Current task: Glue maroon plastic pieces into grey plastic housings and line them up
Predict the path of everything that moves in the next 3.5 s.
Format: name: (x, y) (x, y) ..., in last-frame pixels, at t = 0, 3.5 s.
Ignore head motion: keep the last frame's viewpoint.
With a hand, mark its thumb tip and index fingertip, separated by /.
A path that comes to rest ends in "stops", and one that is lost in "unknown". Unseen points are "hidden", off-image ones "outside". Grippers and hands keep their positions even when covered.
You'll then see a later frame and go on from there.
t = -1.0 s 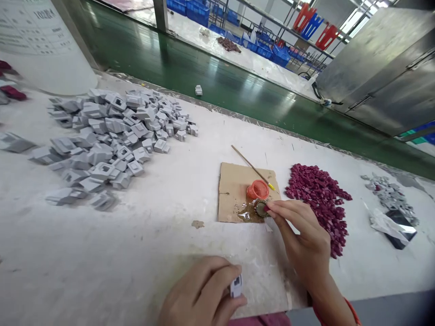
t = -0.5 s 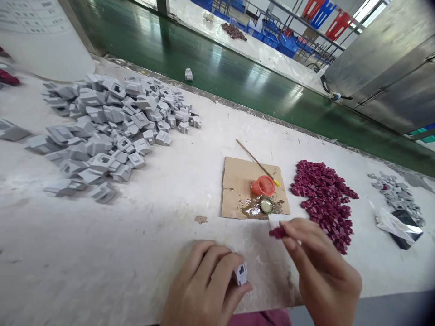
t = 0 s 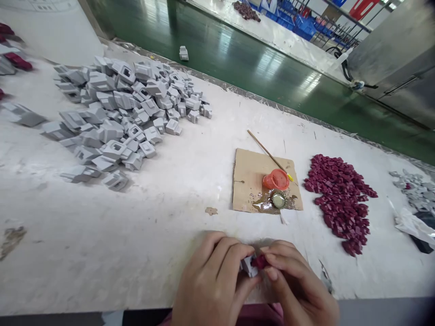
left hand: (254, 267)/(253, 257) (292, 308)/(293, 272)
right hand: (270, 267)/(266, 264) (338, 266)/(345, 255)

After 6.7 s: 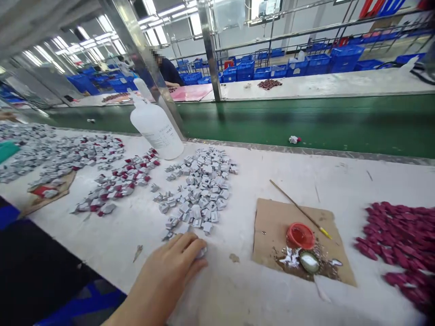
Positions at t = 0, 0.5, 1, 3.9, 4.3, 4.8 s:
grey plastic housing: (201, 252) hidden hidden (202, 146) stops
maroon plastic piece: hidden (318, 275) (306, 264) (206, 147) stops
grey plastic housing: hidden hidden hidden (263, 310) outside outside

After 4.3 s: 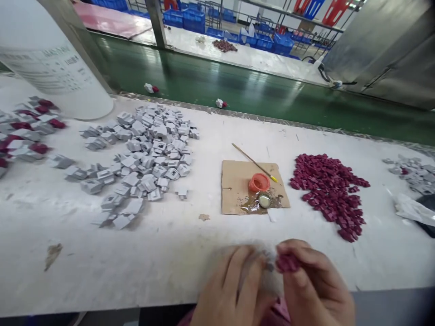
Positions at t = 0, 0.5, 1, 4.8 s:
grey plastic housing: (268, 261) (267, 272) (244, 276) hidden
maroon plastic piece: (288, 263) (311, 231) (269, 199) hidden
left hand: (266, 286)/(262, 257) (272, 288)/(276, 261) (257, 293)/(255, 266) (256, 284)/(251, 258)
right hand: (287, 263)/(291, 253) (314, 240)/(319, 227) (277, 203)/(268, 199) (275, 203)/(264, 201)

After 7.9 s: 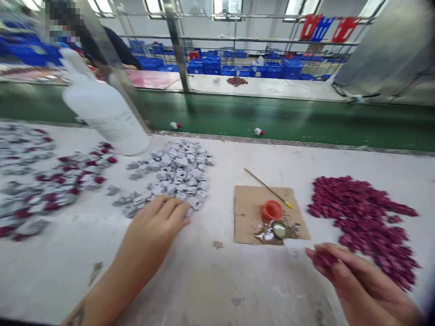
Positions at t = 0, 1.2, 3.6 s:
grey plastic housing: (188, 211) (253, 291) (194, 126)
maroon plastic piece: (325, 259) (281, 293) (198, 127)
left hand: (190, 216)/(189, 211) (263, 303)/(263, 292) (195, 216)/(200, 211)
right hand: (331, 268)/(323, 255) (295, 302)/(289, 300) (340, 288)/(323, 267)

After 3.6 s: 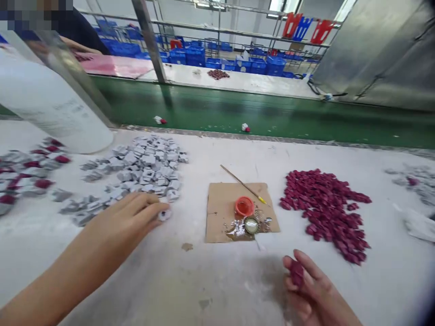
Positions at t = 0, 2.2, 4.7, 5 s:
grey plastic housing: (164, 215) (200, 285) (123, 125) (123, 125)
maroon plastic piece: (297, 273) (271, 287) (142, 123) (142, 123)
grey plastic housing: hidden hidden (169, 189) (181, 188)
left hand: (162, 220)/(170, 213) (225, 303)/(229, 284) (175, 201)/(179, 196) (179, 193)/(184, 189)
right hand: (303, 277)/(291, 258) (254, 282)/(245, 277) (313, 288)/(309, 271) (302, 276)/(305, 258)

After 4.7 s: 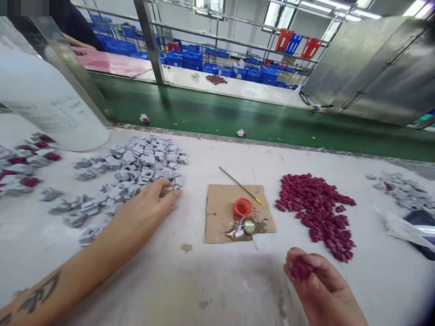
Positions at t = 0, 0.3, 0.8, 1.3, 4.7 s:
grey plastic housing: (167, 188) (181, 186) (187, 216) (201, 288) (130, 127)
maroon plastic piece: (301, 268) (290, 267) (254, 226) (249, 232) (135, 129)
left hand: (174, 201)/(177, 196) (178, 192)/(183, 188) unknown
right hand: (306, 281)/(302, 266) (297, 270)/(299, 253) (259, 229)/(252, 225) (262, 243)/(252, 236) (254, 227)/(248, 225)

